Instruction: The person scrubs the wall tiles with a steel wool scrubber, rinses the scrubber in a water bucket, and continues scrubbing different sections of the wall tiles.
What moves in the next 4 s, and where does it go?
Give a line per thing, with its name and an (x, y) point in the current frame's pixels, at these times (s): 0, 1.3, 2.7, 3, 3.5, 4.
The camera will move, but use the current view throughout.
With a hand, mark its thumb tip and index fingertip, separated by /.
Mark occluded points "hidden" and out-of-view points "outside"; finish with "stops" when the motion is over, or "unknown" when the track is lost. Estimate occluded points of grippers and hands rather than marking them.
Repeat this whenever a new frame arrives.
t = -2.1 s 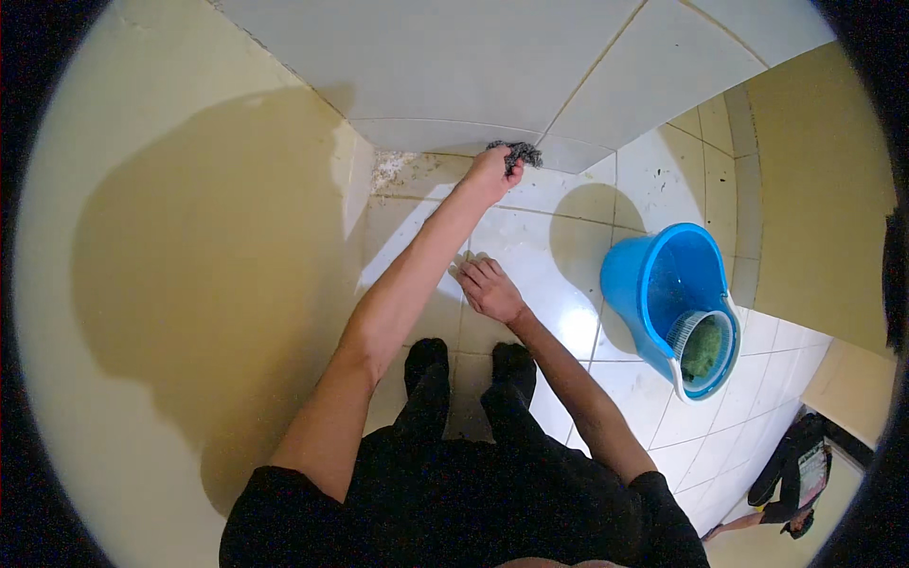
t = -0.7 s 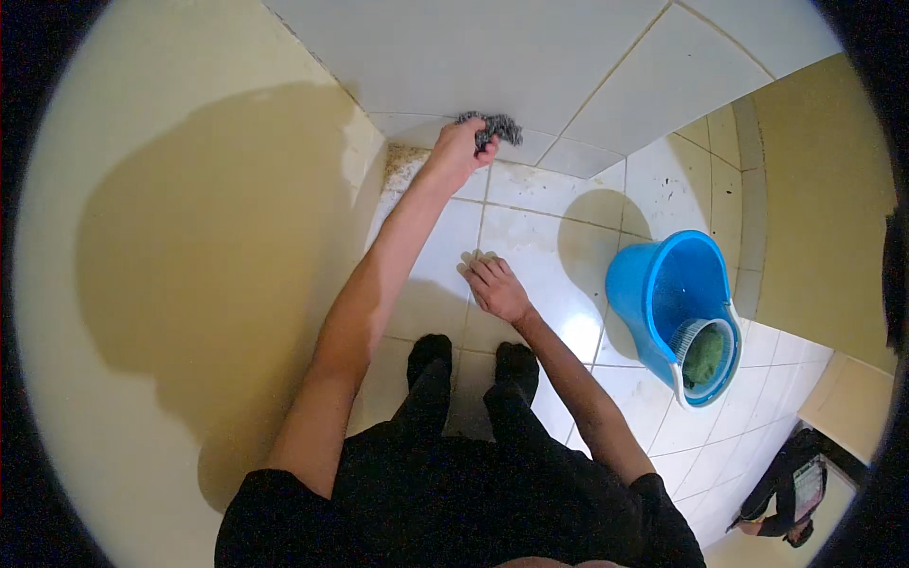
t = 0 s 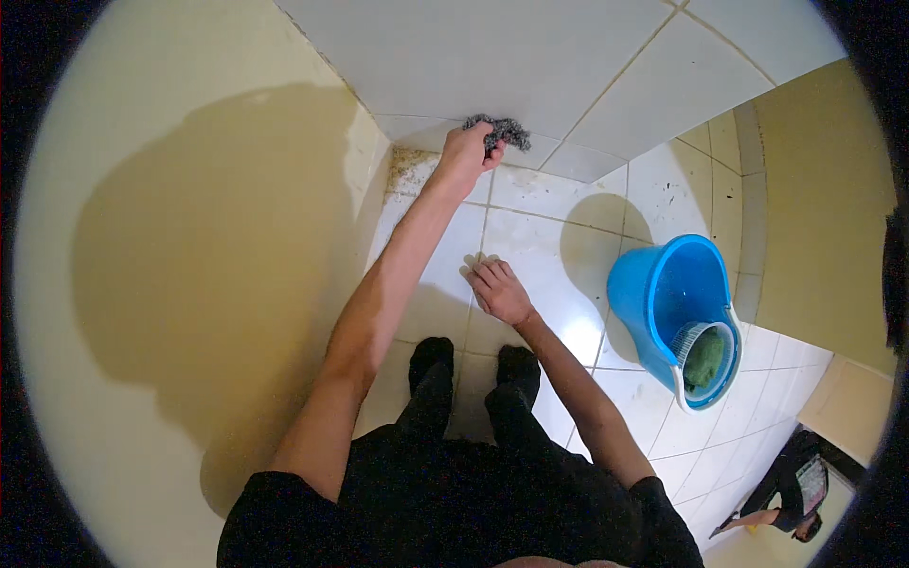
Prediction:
steel wool scrubber: (501, 132) (511, 135) (512, 131) (509, 128) (501, 139) (481, 141)
left hand: (488, 122)/(494, 133) (495, 129)/(498, 138) (497, 124)/(503, 135) (493, 118)/(501, 132) (494, 127)/(497, 136) (472, 131)/(477, 137)

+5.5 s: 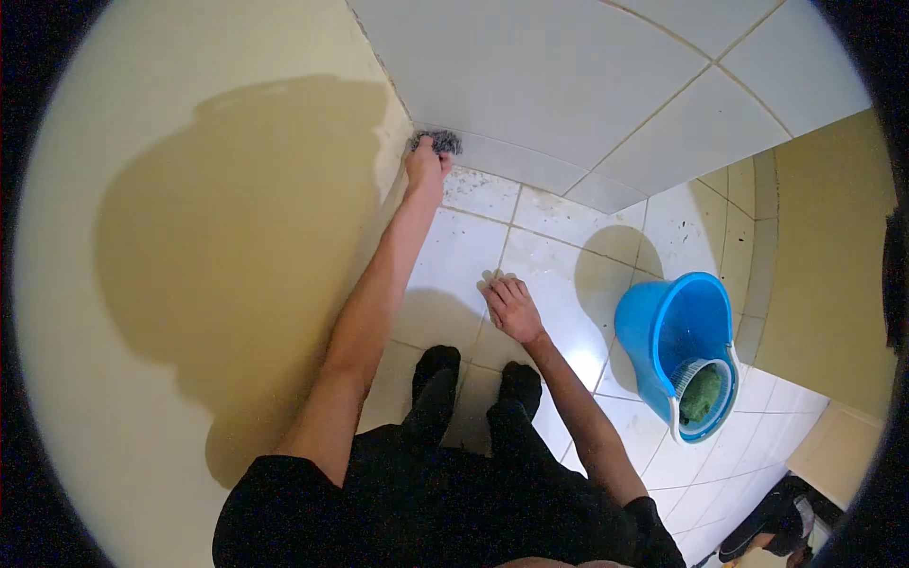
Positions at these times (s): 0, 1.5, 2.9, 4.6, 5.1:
steel wool scrubber: (440, 142) (467, 158) (432, 156) (475, 158) (410, 149)
left hand: (434, 132)/(438, 140) (459, 150)/(464, 154) (425, 146)/(432, 154) (450, 143)/(457, 154) (422, 142)/(429, 151)

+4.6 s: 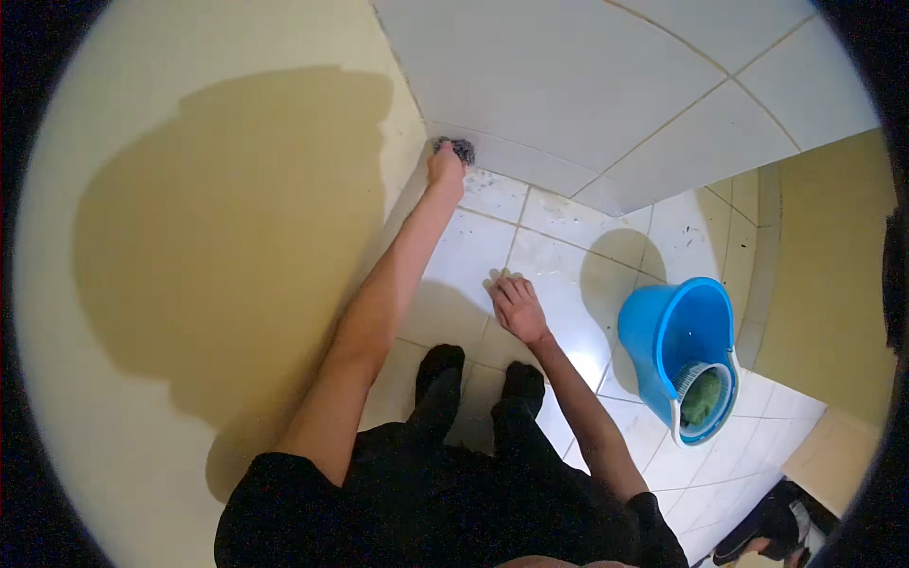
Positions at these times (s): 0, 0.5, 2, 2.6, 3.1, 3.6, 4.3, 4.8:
steel wool scrubber: (457, 151) (390, 144) (432, 142) (441, 144) (462, 140) (422, 147) (450, 146) (402, 151)
left hand: (431, 136)/(439, 147) (402, 136)/(409, 145) (419, 130)/(429, 142) (429, 135)/(439, 143) (439, 132)/(442, 146) (416, 129)/(429, 140) (434, 138)/(429, 147) (409, 141)/(417, 149)

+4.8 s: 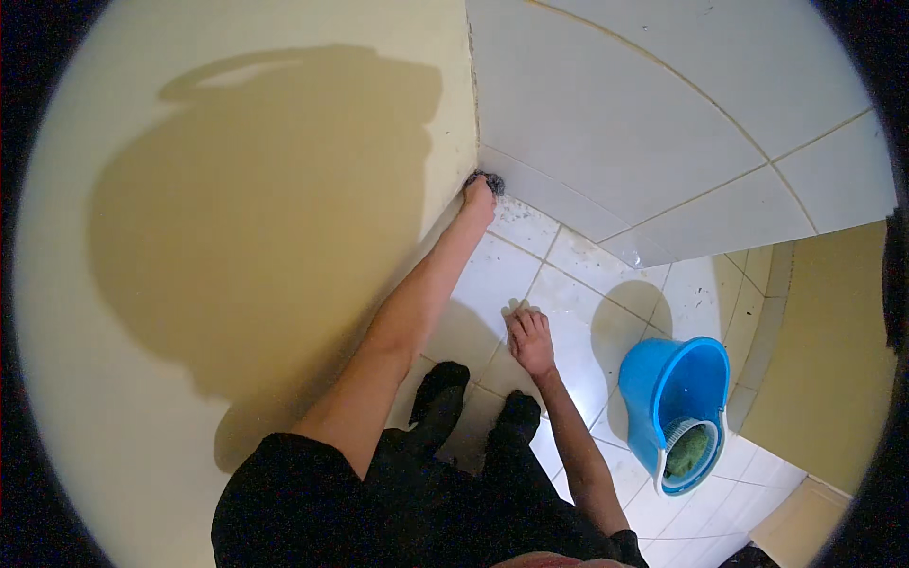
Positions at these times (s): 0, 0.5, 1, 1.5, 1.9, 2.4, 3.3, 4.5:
steel wool scrubber: (487, 182) (522, 192) (537, 196) (517, 183) (517, 184) (514, 186) (522, 198) (512, 195)
left hand: (496, 175)/(500, 184) (513, 181)/(517, 191) (517, 183)/(508, 186) (514, 177)/(511, 184) (509, 174)/(506, 182) (503, 174)/(500, 179) (510, 186)/(516, 197) (512, 189)/(510, 194)

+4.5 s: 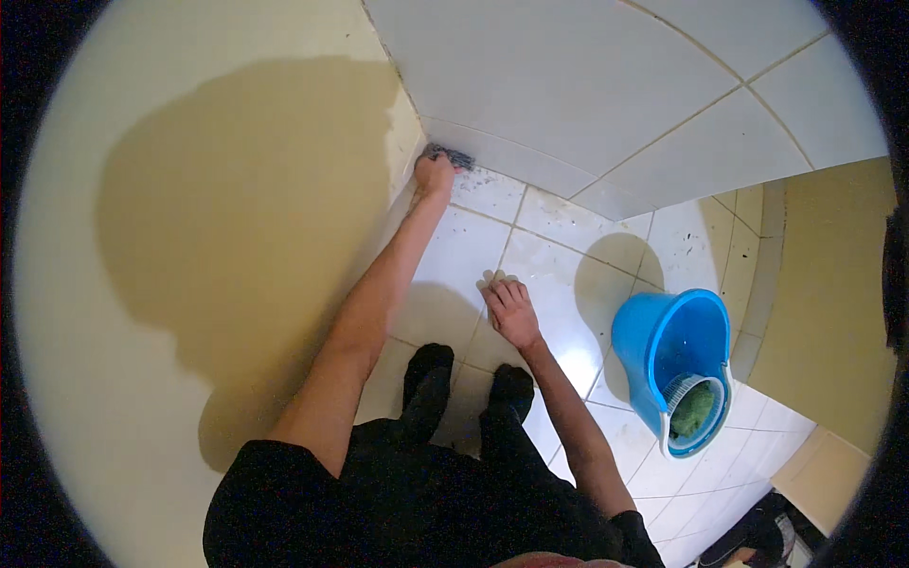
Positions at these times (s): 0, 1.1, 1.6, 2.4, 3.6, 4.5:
steel wool scrubber: (452, 156) (506, 175) (498, 173) (543, 185) (573, 200) (578, 241)
left hand: (451, 150)/(451, 156) (500, 166)/(498, 165) (497, 171)/(499, 170) (533, 175)/(536, 179) (569, 193)/(572, 193) (574, 231)/(580, 225)
right hand: (495, 307)/(487, 288) (494, 307)/(485, 284) (489, 305)/(479, 283) (492, 307)/(483, 284) (486, 307)/(480, 291) (578, 270)/(586, 258)

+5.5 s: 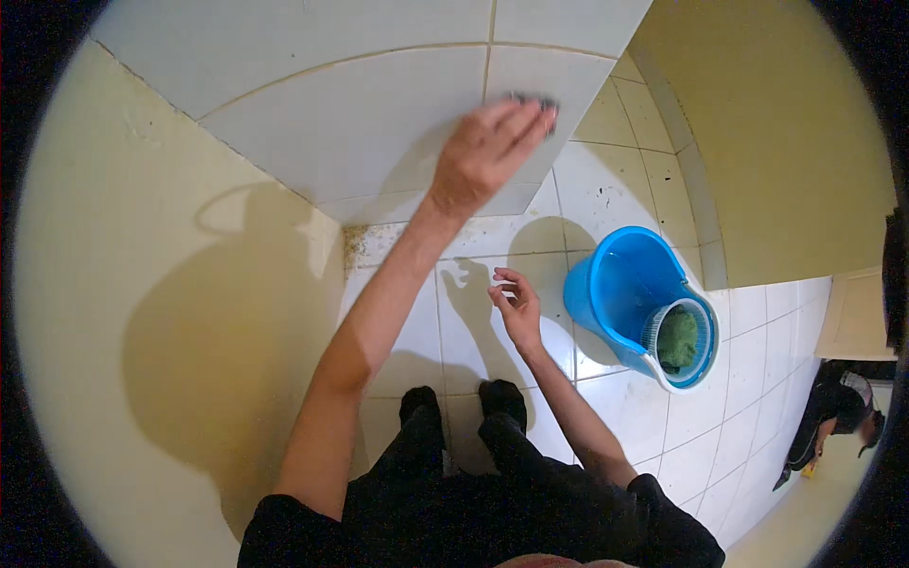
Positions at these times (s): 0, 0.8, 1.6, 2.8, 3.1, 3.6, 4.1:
steel wool scrubber: (533, 111) (545, 75) (492, 254) (626, 255) (602, 273) (606, 282) (611, 291)
left hand: (517, 136)/(548, 119) (525, 105)/(556, 83) (491, 262)/(501, 239) (500, 257)/(507, 238) (501, 255)/(507, 240) (496, 258)/(502, 246) (508, 262)/(515, 247)
right hand: (492, 292)/(498, 272) (502, 298)/(507, 282) (509, 276)/(525, 249) (617, 264)/(631, 243) (599, 282)/(603, 264) (592, 304)/(591, 298) (618, 294)/(620, 282)

